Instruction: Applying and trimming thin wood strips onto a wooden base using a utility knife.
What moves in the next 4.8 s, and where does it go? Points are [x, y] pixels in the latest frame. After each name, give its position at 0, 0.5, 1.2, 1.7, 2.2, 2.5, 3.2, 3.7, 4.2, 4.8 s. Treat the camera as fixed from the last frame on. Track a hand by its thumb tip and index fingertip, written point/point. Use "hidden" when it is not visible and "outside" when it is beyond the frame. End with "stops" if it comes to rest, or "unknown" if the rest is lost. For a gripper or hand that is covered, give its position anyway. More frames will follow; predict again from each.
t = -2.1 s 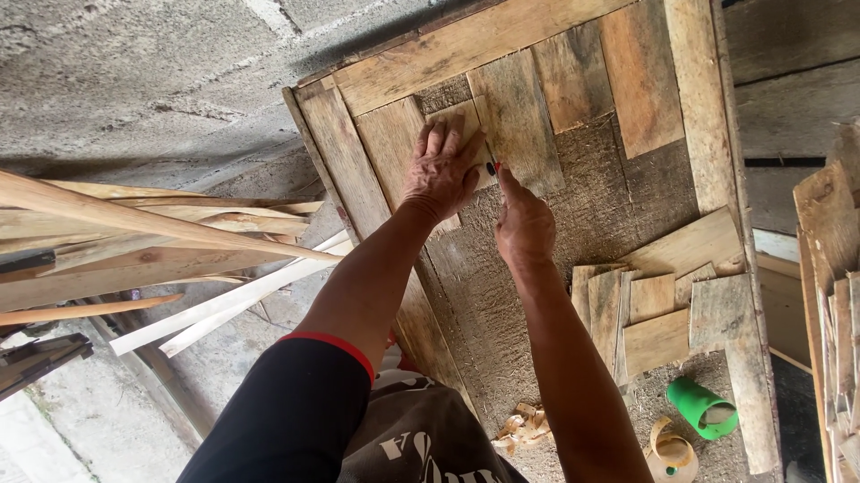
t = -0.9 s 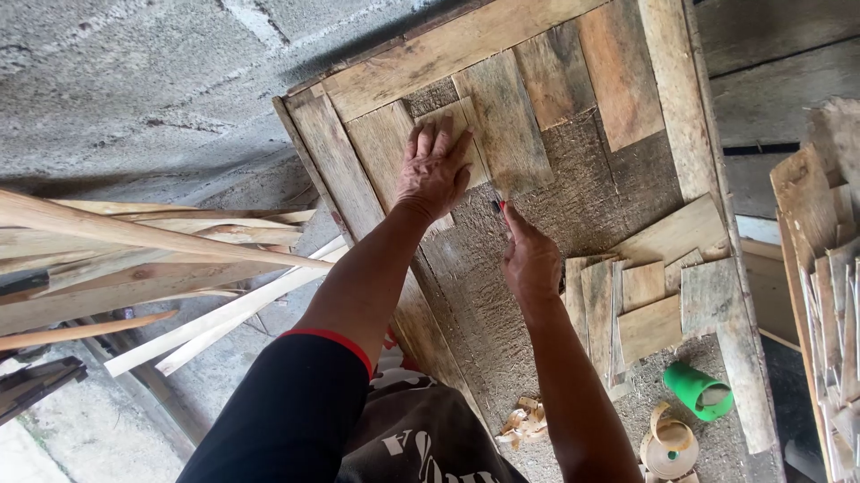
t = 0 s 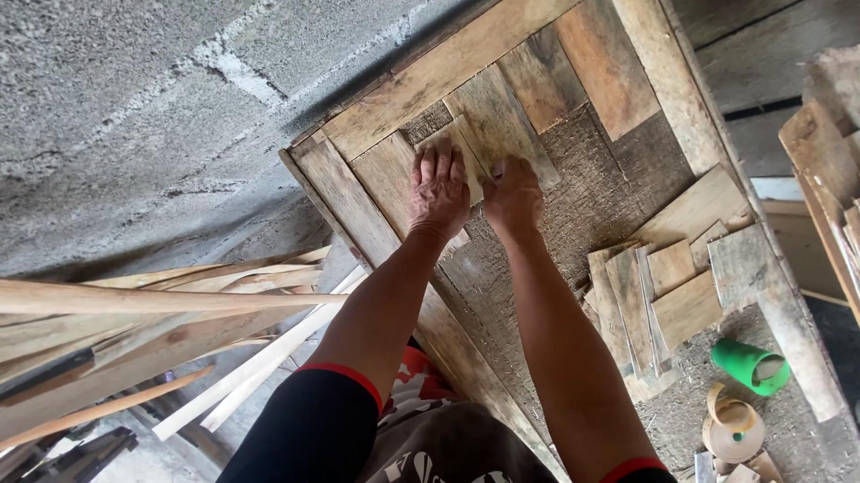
small pale wood veneer rectangle: [460, 154] [467, 162] [469, 162] [465, 154] [462, 144] [461, 142] [460, 140] [460, 140] [463, 137] [479, 148]
thin wood veneer sliver: [476, 150] [524, 190] [495, 324] stops
left hand: [464, 181]/[454, 143] [456, 179]/[455, 142] [437, 150]/[418, 111] [446, 161]/[418, 115] [444, 158]/[420, 120] [445, 159]/[418, 119] [446, 160]/[413, 116] [445, 161]/[419, 124] [445, 161]/[415, 119] [437, 140]/[424, 107]
right hand: [482, 179]/[498, 174] [527, 225]/[526, 229] [493, 210]/[495, 204] [473, 195]/[484, 183] [469, 191]/[479, 176] [468, 189]/[477, 174] [465, 188]/[475, 172] [463, 186]/[478, 170] [465, 187]/[479, 169] [513, 195]/[561, 161]

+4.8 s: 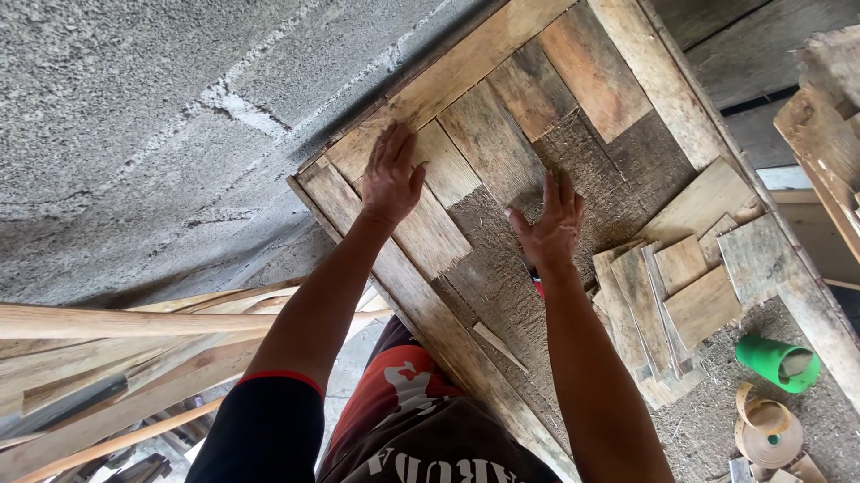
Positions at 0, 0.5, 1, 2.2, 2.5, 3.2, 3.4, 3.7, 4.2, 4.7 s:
long tan wood veneer rectangle: [427, 233] [427, 233] [427, 233] [427, 233] [427, 233] [427, 233] [427, 233] [407, 217] stops
left hand: [428, 161]/[413, 129] [452, 159]/[450, 125] [454, 156]/[449, 128] [443, 149]/[447, 128] [443, 151]/[447, 128] [415, 127]/[424, 102] [386, 165]/[379, 140] [434, 243]/[429, 211] [438, 218]/[428, 183] [436, 217]/[428, 185]
right hand: [510, 208]/[555, 171] [509, 213]/[543, 170] [508, 217]/[541, 169] [508, 219]/[539, 171] [507, 216]/[539, 169] [507, 215]/[554, 165] [539, 236]/[574, 210] [512, 278]/[522, 261] [471, 233]/[464, 203] [471, 244]/[471, 209]

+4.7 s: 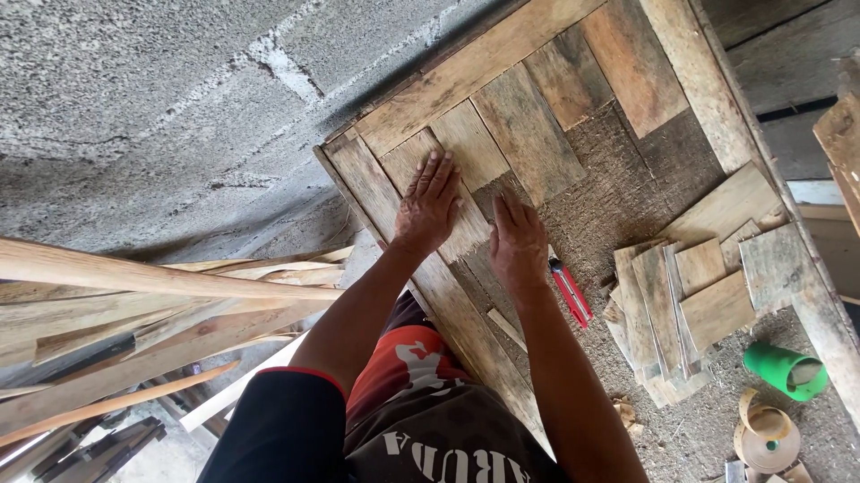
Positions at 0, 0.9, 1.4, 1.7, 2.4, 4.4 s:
thin wood veneer sliver: [507, 329] [507, 329] [507, 329] [518, 318] [512, 312] hidden
long tan wood veneer rectangle: [435, 195] [436, 195] [439, 193] [443, 192] [444, 190] [502, 221]
left hand: [464, 198]/[458, 165] [461, 193]/[456, 164] [458, 190]/[458, 162] [462, 191]/[461, 161] [463, 189]/[461, 160] outside
right hand: [496, 228]/[499, 193] [467, 263]/[487, 228] [522, 306]/[530, 285] [501, 321]/[519, 302] [509, 315]/[517, 313] outside

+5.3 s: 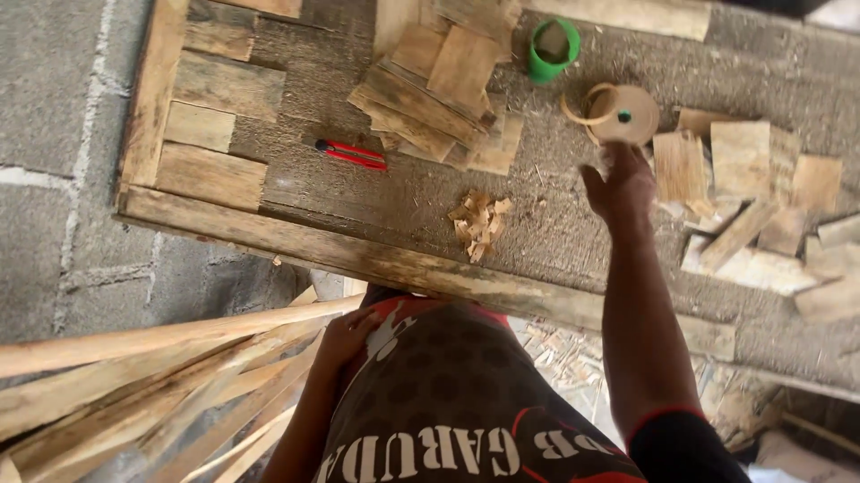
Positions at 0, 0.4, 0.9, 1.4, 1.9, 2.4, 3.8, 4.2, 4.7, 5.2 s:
green plastic cup with sponge: [552, 50] [546, 68] [568, 100] [552, 213] [567, 211] stops
short piece of brown paper tape: hidden hidden hidden hidden hidden [481, 219] [510, 229] [550, 217] [570, 212] [571, 214]
left hand: [376, 317]/[370, 310] [346, 371]/[352, 363] [355, 334]/[350, 351] [402, 272]/[390, 274] [405, 275]/[398, 264] [405, 271]/[399, 257] [502, 221]/[503, 220] [548, 216]/[548, 214] [561, 199]/[545, 180] [564, 204]/[533, 184]
right hand: [581, 169]/[602, 143] [534, 85]/[575, 12] [556, 118]/[596, 56] [529, 213]/[580, 197] [493, 212]/[497, 217] [486, 215]/[484, 217] [515, 240]/[520, 228] [554, 226]/[555, 224] [577, 212]/[596, 207] [578, 214]/[598, 215]

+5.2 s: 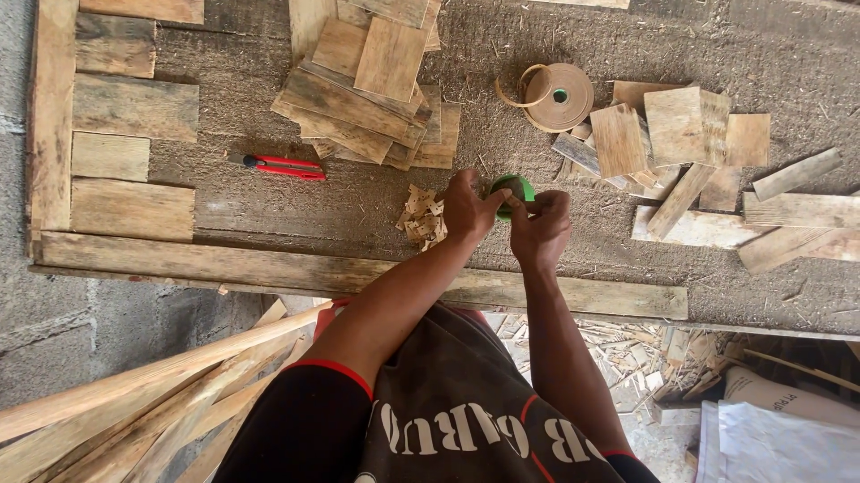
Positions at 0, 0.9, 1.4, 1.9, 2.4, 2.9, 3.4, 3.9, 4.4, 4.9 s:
short piece of brown paper tape: [515, 201] [516, 199] [521, 199] [515, 198] [502, 191] [401, 204] [211, 241] [60, 268] [72, 270] [47, 284]
left hand: [506, 192]/[473, 176] [513, 188]/[471, 174] [512, 184]/[507, 155] [501, 189]/[495, 154] [489, 189]/[477, 159] [401, 200]/[382, 173] [222, 241]/[200, 232] [113, 298]/[70, 299] [94, 293]/[60, 289] [84, 300]/[61, 292]
right hand: [521, 201]/[539, 199] [520, 197]/[541, 198] [532, 204]/[551, 197] [524, 195]/[546, 187] [522, 188]/[531, 186] [418, 195]/[418, 195] [238, 226]/[245, 228] [80, 256]/[92, 252] [82, 260]/[91, 249] [89, 259]/[98, 251]

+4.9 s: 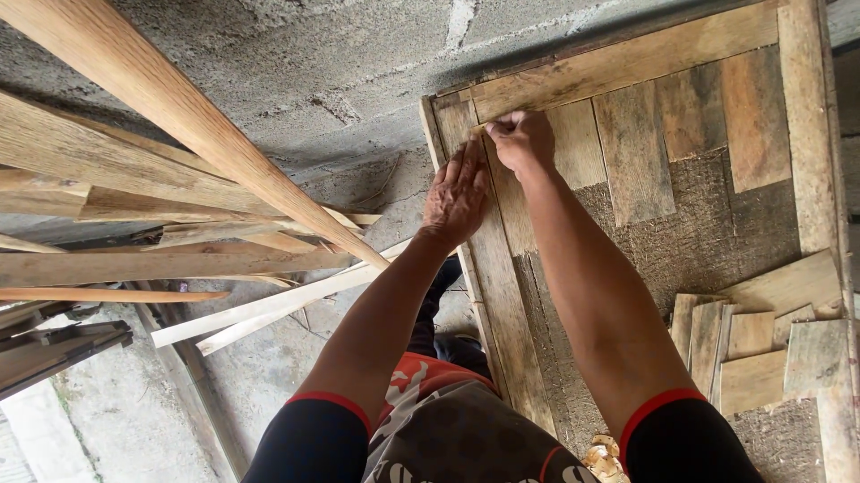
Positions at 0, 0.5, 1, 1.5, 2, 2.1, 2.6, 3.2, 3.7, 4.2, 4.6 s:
left hand: [485, 185]/[480, 154] [483, 181]/[481, 156] [485, 182]/[482, 154] [492, 180]/[482, 139] [484, 176]/[478, 131] [486, 177]/[478, 132] [487, 178]/[478, 133] [487, 175]/[475, 131] [489, 179]/[476, 125] [480, 172]/[459, 129] [479, 161]/[470, 126]
right hand: [492, 128]/[499, 128] [492, 127]/[495, 128] [498, 118]/[510, 118] [482, 121]/[518, 119] [480, 122]/[516, 122] [484, 122]/[516, 123] [505, 114]/[524, 119] [482, 120]/[519, 118] [489, 118]/[517, 119] [524, 110]/[518, 118] [575, 299]/[580, 299]

